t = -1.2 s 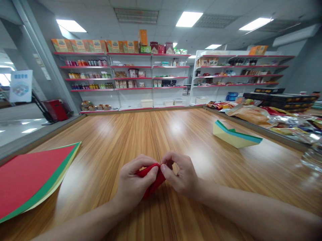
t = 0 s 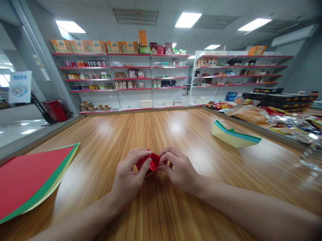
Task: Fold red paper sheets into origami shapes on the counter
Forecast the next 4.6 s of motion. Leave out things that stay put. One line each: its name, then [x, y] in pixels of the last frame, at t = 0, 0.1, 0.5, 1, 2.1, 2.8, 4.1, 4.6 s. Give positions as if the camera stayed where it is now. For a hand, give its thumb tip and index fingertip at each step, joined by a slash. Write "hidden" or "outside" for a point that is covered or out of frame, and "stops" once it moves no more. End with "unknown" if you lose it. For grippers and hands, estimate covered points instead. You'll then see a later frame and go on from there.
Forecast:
red origami paper boat: [151, 163] [153, 159] [153, 156] [153, 157] [152, 161] [153, 172] [150, 169] [142, 163]
left hand: [148, 159]/[152, 154] [149, 162]/[154, 156] [151, 165]/[154, 163] [150, 161]/[156, 156] [150, 156]/[150, 148] [159, 170]/[160, 166] [145, 152]/[145, 158] [127, 146]/[131, 145]
right hand: [161, 165]/[162, 166] [163, 163]/[162, 165] [162, 163]/[159, 165] [161, 163]/[156, 162] [159, 166]/[160, 161] [159, 167]/[164, 176] [159, 157]/[165, 176] [162, 177]/[174, 189]

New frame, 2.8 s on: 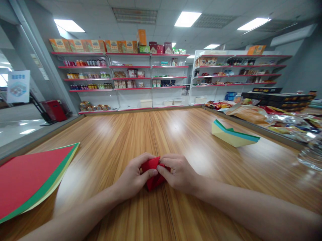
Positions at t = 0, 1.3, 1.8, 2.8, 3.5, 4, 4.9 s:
red origami paper boat: [153, 171] [150, 168] [142, 162] [152, 172] [155, 177] [155, 182] [162, 156]
left hand: [158, 169]/[160, 165] [145, 151]/[144, 157] [127, 146]/[131, 145] [140, 148]/[145, 151] [154, 157]/[155, 160] [147, 148]/[145, 168] [159, 141]/[157, 158]
right hand: [158, 166]/[164, 175] [159, 157]/[164, 175] [162, 176]/[174, 188] [147, 188]/[151, 177] [153, 169]/[163, 180] [149, 178]/[164, 187] [163, 154]/[166, 166]

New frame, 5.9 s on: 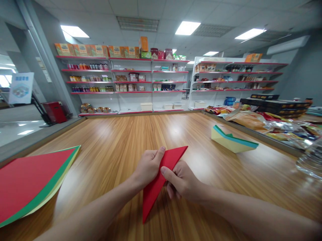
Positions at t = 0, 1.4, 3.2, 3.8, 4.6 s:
red origami paper boat: [160, 175] [164, 171] [160, 195] [161, 193] [162, 185]
left hand: [165, 147]/[160, 166] [158, 145]/[156, 165] [165, 149]/[162, 169] [168, 155]/[169, 169] [161, 151]/[163, 165]
right hand: [162, 168]/[169, 193] [159, 168]/[169, 193] [159, 183]/[171, 212] [171, 149]/[177, 163] [170, 150]/[175, 168]

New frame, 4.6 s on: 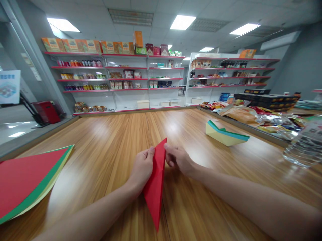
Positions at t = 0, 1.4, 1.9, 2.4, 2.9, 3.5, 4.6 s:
red origami paper boat: [156, 179] [158, 171] [166, 154] [168, 149] [161, 148] [160, 140] [161, 142]
left hand: [156, 146]/[157, 160] [154, 142]/[150, 162] [163, 149]/[164, 165] [163, 151]/[166, 167] [155, 147]/[162, 170] [154, 146]/[153, 166] [153, 145]/[154, 164]
right hand: [164, 145]/[169, 163] [154, 166]/[160, 182] [163, 150]/[166, 164] [165, 145]/[168, 160] [159, 154]/[161, 170] [153, 169]/[163, 181] [152, 173]/[157, 186]

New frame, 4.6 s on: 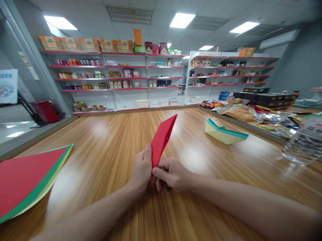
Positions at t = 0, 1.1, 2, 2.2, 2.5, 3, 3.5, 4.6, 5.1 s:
red origami paper boat: [161, 141] [157, 183] [157, 186] [154, 187] [154, 189] [149, 190] [152, 188] [155, 175] [160, 178]
left hand: [152, 144]/[154, 163] [155, 141]/[155, 163] [163, 147]/[169, 165] [164, 145]/[170, 167] [163, 150]/[161, 169] [160, 151]/[156, 170] [161, 151]/[161, 170] [152, 140]/[148, 162] [157, 146]/[168, 171]
right hand: [152, 172]/[157, 184] [153, 178]/[166, 197] [163, 144]/[168, 159] [164, 143]/[168, 160] [164, 142]/[170, 159] [162, 145]/[170, 161] [164, 144]/[170, 164] [148, 176]/[158, 196] [154, 171]/[162, 196]

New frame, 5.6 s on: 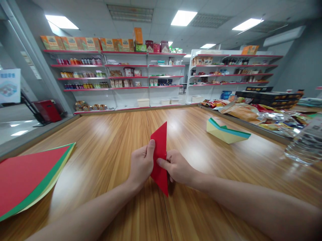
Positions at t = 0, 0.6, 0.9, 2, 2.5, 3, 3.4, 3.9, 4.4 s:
red origami paper boat: [159, 157] [153, 152] [158, 158] [149, 167] [158, 174] [160, 175] [155, 167] [156, 170] [156, 167]
left hand: [156, 142]/[150, 160] [148, 138]/[148, 154] [155, 141]/[153, 160] [161, 155]/[163, 168] [166, 153]/[166, 165] [168, 157]/[161, 170] [158, 145]/[157, 164] [159, 144]/[159, 167] [158, 143]/[155, 164]
right hand: [155, 161]/[162, 171] [148, 181]/[157, 197] [144, 201]/[163, 224] [165, 145]/[171, 159] [165, 144]/[175, 157] [168, 139]/[175, 151] [159, 155]/[166, 174] [156, 162]/[165, 191] [150, 176]/[165, 206]

